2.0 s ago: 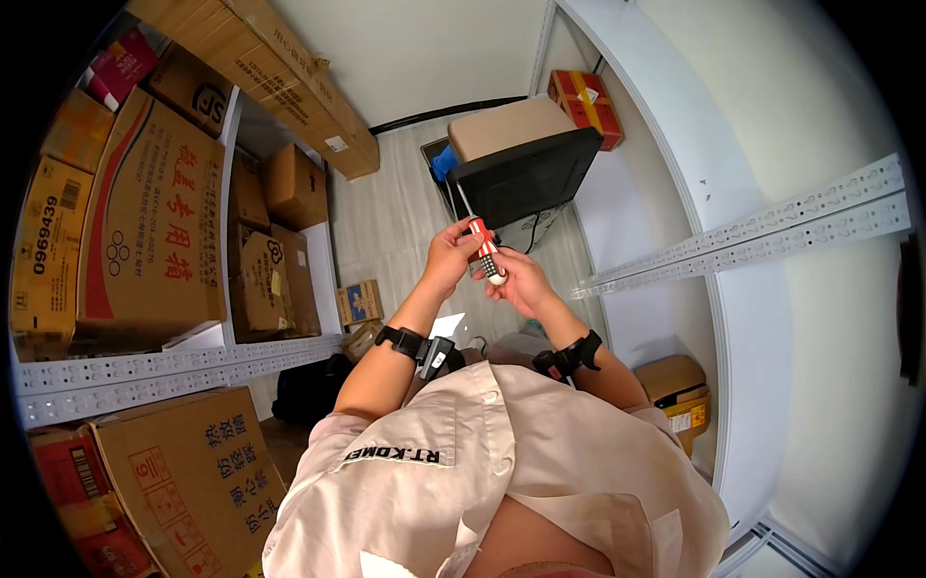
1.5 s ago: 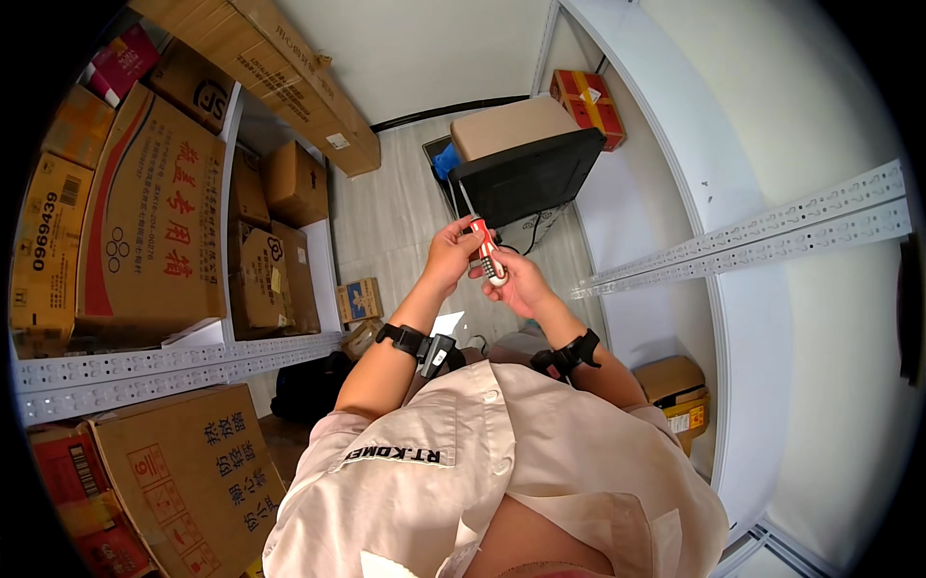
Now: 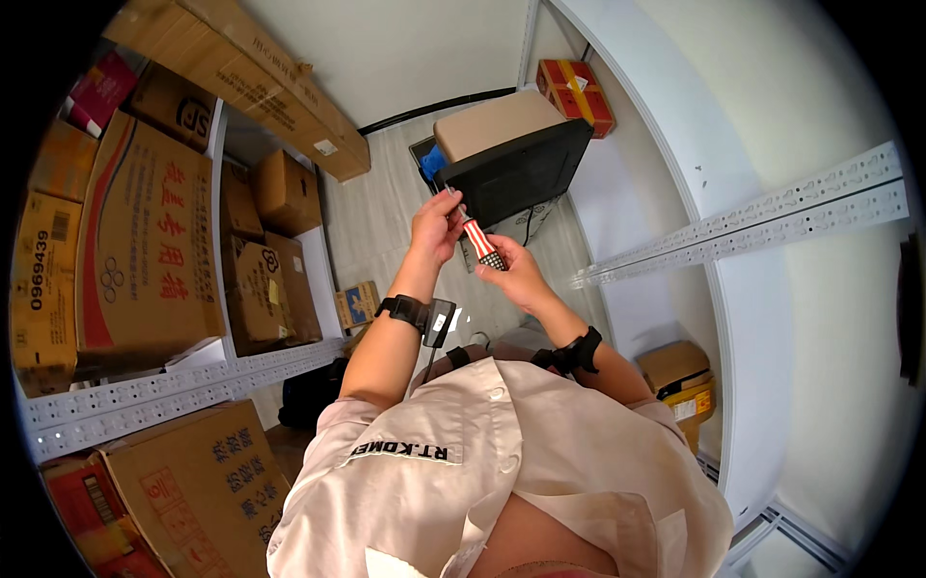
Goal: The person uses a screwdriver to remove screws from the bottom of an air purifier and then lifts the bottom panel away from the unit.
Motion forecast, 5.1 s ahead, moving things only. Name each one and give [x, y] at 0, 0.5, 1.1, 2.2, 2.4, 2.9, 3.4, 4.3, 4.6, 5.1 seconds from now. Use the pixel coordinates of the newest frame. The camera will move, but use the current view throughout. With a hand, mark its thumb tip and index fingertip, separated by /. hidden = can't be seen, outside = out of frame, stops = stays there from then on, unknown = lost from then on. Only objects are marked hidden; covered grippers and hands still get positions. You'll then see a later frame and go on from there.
red and white striped screwdriver: [476, 236] [477, 240] [478, 242] [601, 264] [643, 263] [704, 267] [720, 273] [674, 219] [619, 217] [490, 273]
small metal screw: hidden hidden hidden hidden [658, 210] [696, 187] [686, 177] [701, 180] [701, 180] hidden
left hand: [453, 193]/[453, 191] [456, 198]/[453, 191] [439, 189]/[451, 194] [593, 214]/[592, 211] [656, 200]/[653, 199] [701, 195]/[699, 192] [688, 184]/[685, 181] [660, 198]/[669, 190] [606, 200]/[604, 192] [483, 263]/[475, 250]
right hand: [477, 268]/[480, 242] [493, 251]/[476, 245] [490, 268]/[481, 248] [597, 285]/[593, 267] [639, 280]/[636, 268] [697, 281]/[698, 266] [711, 283]/[713, 274] [675, 241]/[670, 232] [625, 242]/[616, 230] [493, 295]/[488, 275]

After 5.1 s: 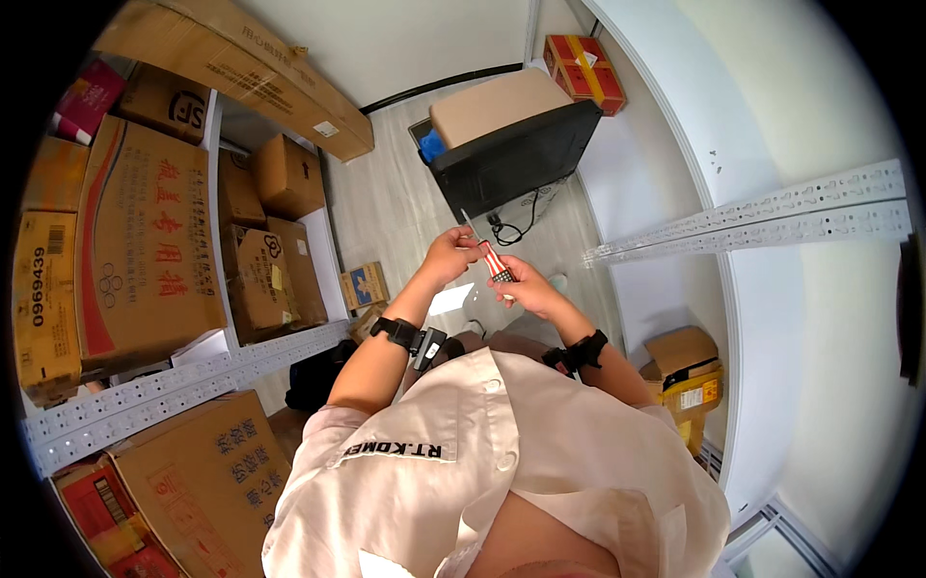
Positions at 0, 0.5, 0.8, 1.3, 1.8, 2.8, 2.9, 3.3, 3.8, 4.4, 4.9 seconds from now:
red and white striped screwdriver: [491, 257] [475, 254] [479, 244] [480, 244] [479, 241] [480, 242] [478, 242] [478, 245] [480, 242] [479, 242] [474, 245]
left hand: [483, 247]/[474, 233] [482, 257]/[464, 228] [487, 249]/[467, 223] [486, 247]/[465, 222] [485, 248]/[466, 223] [486, 246]/[461, 220] [489, 241]/[465, 221] [489, 238]/[465, 225] [487, 241]/[471, 232] [486, 239]/[474, 227] [475, 245]/[461, 222]
right hand: [492, 281]/[488, 260] [479, 274]/[477, 256] [487, 261]/[482, 245] [490, 259]/[483, 245] [485, 264]/[485, 242] [482, 264]/[483, 241] [483, 261]/[480, 258] [489, 252]/[477, 260] [472, 270]/[486, 254] [479, 272]/[491, 268] [479, 268]/[478, 269]

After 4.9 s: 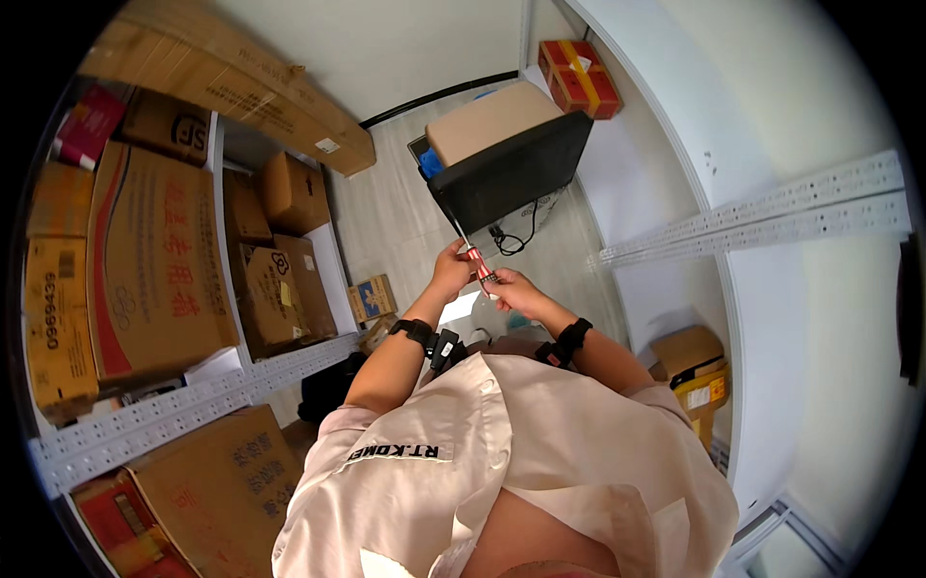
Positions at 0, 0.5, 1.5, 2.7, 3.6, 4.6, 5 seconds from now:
left hand: [479, 262]/[465, 239] [484, 268]/[461, 238] [482, 263]/[459, 228] [492, 257]/[483, 252] stops
right hand: [484, 284]/[483, 285] [478, 292]/[484, 280] [481, 281]/[480, 275] [486, 282]/[497, 264] [490, 278]/[503, 267] [490, 277]/[493, 274] [494, 273]/[489, 277]

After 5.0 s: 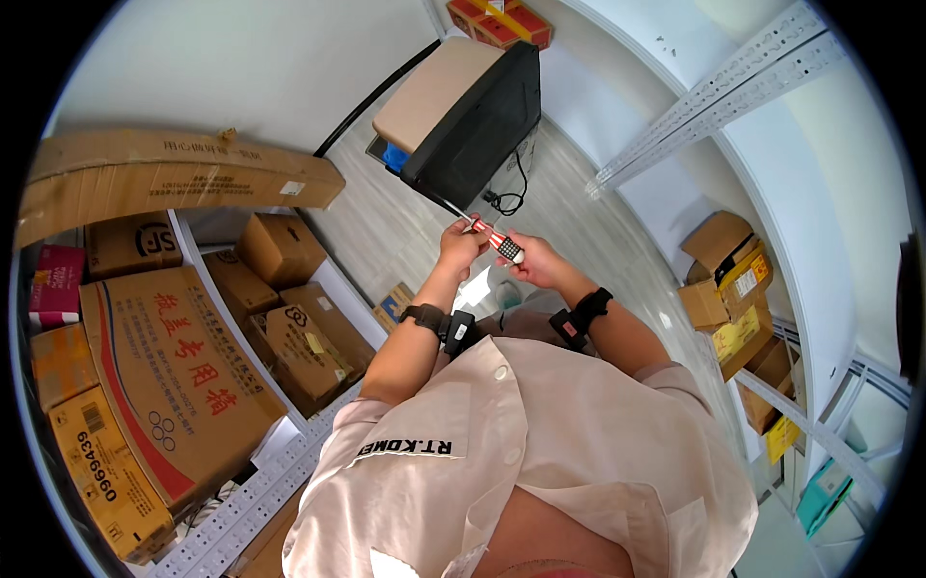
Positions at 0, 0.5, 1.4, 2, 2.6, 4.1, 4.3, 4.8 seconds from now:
red and white striped screwdriver: [488, 233] [488, 228] [494, 231] [495, 231] [492, 235] [494, 231] [496, 230] [511, 235]
left hand: [489, 225]/[483, 219] [491, 225]/[480, 220] [497, 224]/[492, 221] [497, 222]/[491, 216] [496, 228]/[489, 220] [451, 204]/[462, 198] [452, 205]/[461, 198] [470, 196]/[480, 189]
right hand: [504, 237]/[500, 243] [504, 238]/[506, 234] [511, 234]/[507, 237] [508, 242]/[506, 239] [500, 250]/[505, 240] [506, 254]/[510, 232] [508, 254]/[512, 232] [519, 262]/[519, 242]

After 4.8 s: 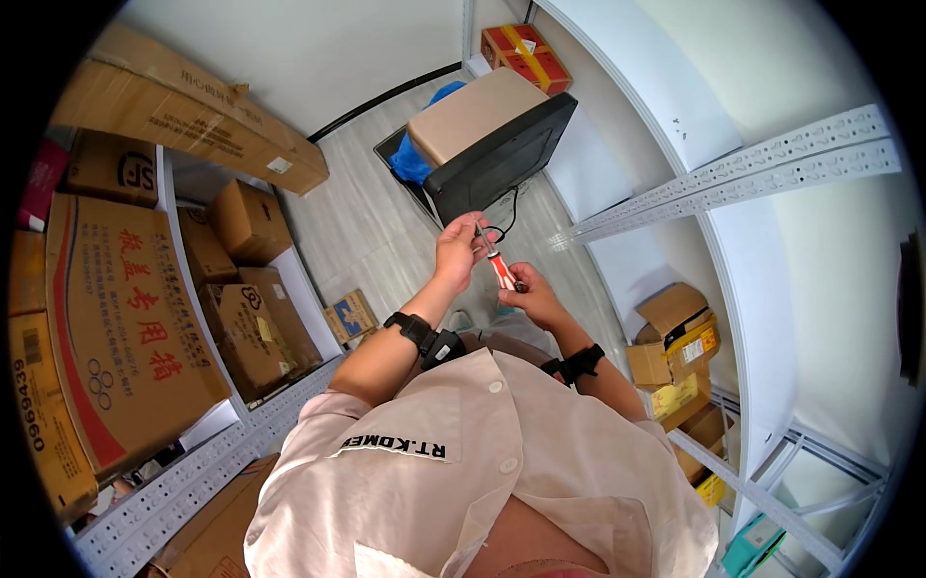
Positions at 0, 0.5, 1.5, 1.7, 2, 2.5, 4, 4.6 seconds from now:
red and white striped screwdriver: [498, 264] [536, 249] [712, 199] [709, 193] [712, 191] [697, 170] stops
left hand: [470, 219]/[480, 214] [508, 193]/[517, 187] [675, 129]/[671, 125] [665, 127]/[660, 124] [660, 126]/[657, 124] [665, 128]/[665, 123] [659, 124]/[650, 124] [676, 118]/[676, 114]
right hand: [500, 292]/[503, 272] [544, 276]/[540, 252] [716, 207]/[703, 201] [713, 203]/[701, 198] [714, 200]/[704, 192] [701, 178]/[689, 171] [700, 182]/[689, 175] [698, 173]/[688, 169]

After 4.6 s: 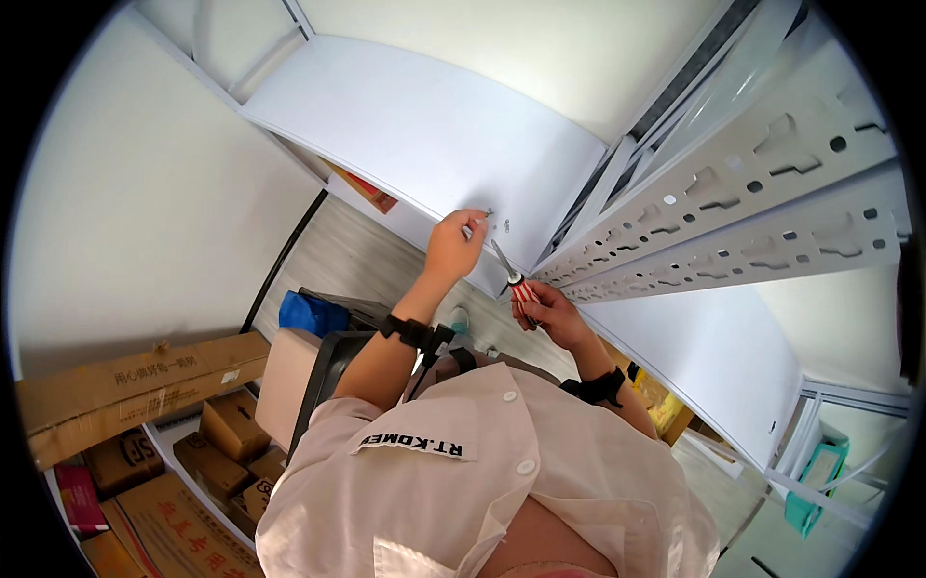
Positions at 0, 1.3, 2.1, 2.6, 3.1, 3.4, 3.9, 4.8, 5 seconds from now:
red and white striped screwdriver: [519, 289] [406, 434] [390, 445] [409, 444] [409, 445] [411, 449] [444, 477] [460, 438] [461, 446]
left hand: [482, 226]/[483, 217] [389, 426]/[386, 424] [396, 442]/[373, 432] [361, 429]/[358, 420] [371, 430]/[368, 423] [377, 434]/[365, 424] [415, 471]/[396, 457] [443, 432]/[434, 423] [445, 439]/[435, 429]
right hand: [525, 304]/[515, 298] [413, 439]/[414, 440] [396, 452]/[396, 452] [418, 448]/[417, 444] [419, 450]/[417, 443] [425, 456]/[419, 448] [464, 483]/[452, 473] [473, 440]/[463, 434] [475, 449]/[464, 443]

